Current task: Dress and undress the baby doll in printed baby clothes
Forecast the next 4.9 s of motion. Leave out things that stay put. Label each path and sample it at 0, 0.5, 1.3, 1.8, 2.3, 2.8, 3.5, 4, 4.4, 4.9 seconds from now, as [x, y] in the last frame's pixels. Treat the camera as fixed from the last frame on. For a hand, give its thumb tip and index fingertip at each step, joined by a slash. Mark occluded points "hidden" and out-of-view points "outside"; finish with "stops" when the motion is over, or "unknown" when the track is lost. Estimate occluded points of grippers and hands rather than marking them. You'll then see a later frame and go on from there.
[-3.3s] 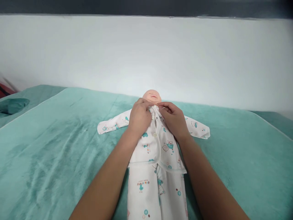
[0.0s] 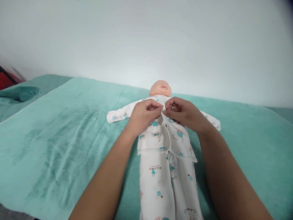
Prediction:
left hand: [163, 110]/[163, 111] [161, 112]/[162, 104] [162, 111]/[162, 102] [163, 108]/[164, 105] [165, 120]/[164, 121] [166, 125]/[165, 124] [172, 129]/[170, 129] [171, 127]/[169, 127] [173, 127]/[170, 127] [174, 129]/[167, 127]
right hand: [163, 113]/[168, 112] [162, 114]/[167, 112] [164, 108]/[167, 112] [165, 107]/[167, 111] [166, 113]/[173, 119] [171, 135]/[175, 138] [174, 126]/[178, 138] [170, 129]/[178, 135] [173, 127]/[176, 135] [171, 132]/[174, 129]

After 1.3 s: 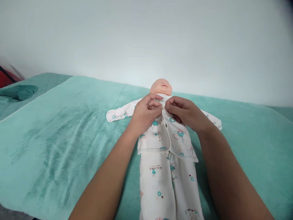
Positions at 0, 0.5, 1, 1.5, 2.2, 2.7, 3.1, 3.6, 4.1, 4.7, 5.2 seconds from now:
left hand: [163, 110]/[163, 101] [164, 107]/[164, 104] [166, 119]/[165, 120] [167, 125]/[166, 124] [174, 129]/[171, 128] [172, 126]/[170, 126] [174, 127]/[171, 126] [175, 128]/[168, 127] [176, 130]/[170, 128] [167, 129]/[169, 122] [164, 129]/[169, 122]
right hand: [165, 107]/[168, 111] [166, 106]/[168, 110] [167, 112]/[174, 119] [172, 135]/[176, 138] [175, 125]/[179, 137] [171, 128]/[180, 135] [174, 127]/[177, 135] [172, 131]/[175, 129] [167, 133]/[174, 130] [167, 133]/[174, 129] [169, 126]/[175, 129]

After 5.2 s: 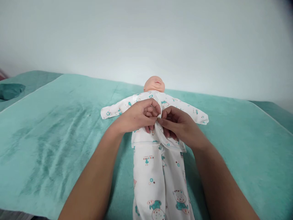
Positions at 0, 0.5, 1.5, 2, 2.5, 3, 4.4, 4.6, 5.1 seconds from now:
white printed baby shirt: [157, 119] [158, 119] [151, 118] [151, 120] [155, 120] [156, 122] [159, 127] stops
white printed baby pants: [161, 183] [161, 183] [161, 183] [161, 183] [161, 183] [161, 183] [161, 183] [161, 183] [162, 197]
left hand: [155, 122]/[159, 116] [157, 116]/[158, 114] [134, 102]/[137, 103] [134, 102]/[137, 103] [136, 102]/[138, 100] [123, 112]/[124, 104] [101, 130]/[101, 118] [111, 168]/[112, 151] outside/[151, 210]
right hand: [158, 119]/[165, 122] [163, 115]/[165, 121] [142, 141]/[142, 148] [129, 154]/[134, 160] [165, 114]/[161, 105] [180, 107]/[182, 100] [197, 135]/[194, 127] [194, 173]/[189, 159] outside/[181, 212]

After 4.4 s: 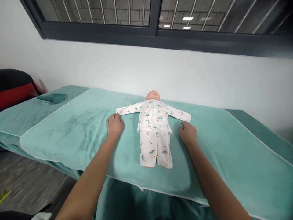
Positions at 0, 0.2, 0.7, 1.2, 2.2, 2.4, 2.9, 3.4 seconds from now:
left hand: [120, 120]/[119, 114] [127, 139]/[128, 131] [150, 166]/[149, 154] [145, 170]/[148, 163] [137, 156]/[140, 151] [142, 139]/[144, 132] [152, 134]/[154, 129] [147, 131]/[141, 122]
right hand: [181, 126]/[180, 122] [176, 145]/[174, 139] [163, 166]/[166, 163] [172, 173]/[174, 172] [179, 158]/[179, 154] [173, 140]/[174, 132] [158, 130]/[156, 130] [169, 125]/[166, 124]

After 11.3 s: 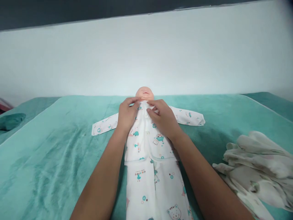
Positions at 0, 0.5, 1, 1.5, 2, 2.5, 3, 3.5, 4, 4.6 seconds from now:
left hand: [139, 101]/[142, 100] [144, 106]/[146, 106] [146, 107]/[147, 107] [145, 107]/[148, 107] [143, 106]/[144, 108] [144, 106]/[145, 107] [143, 105]/[146, 106] stops

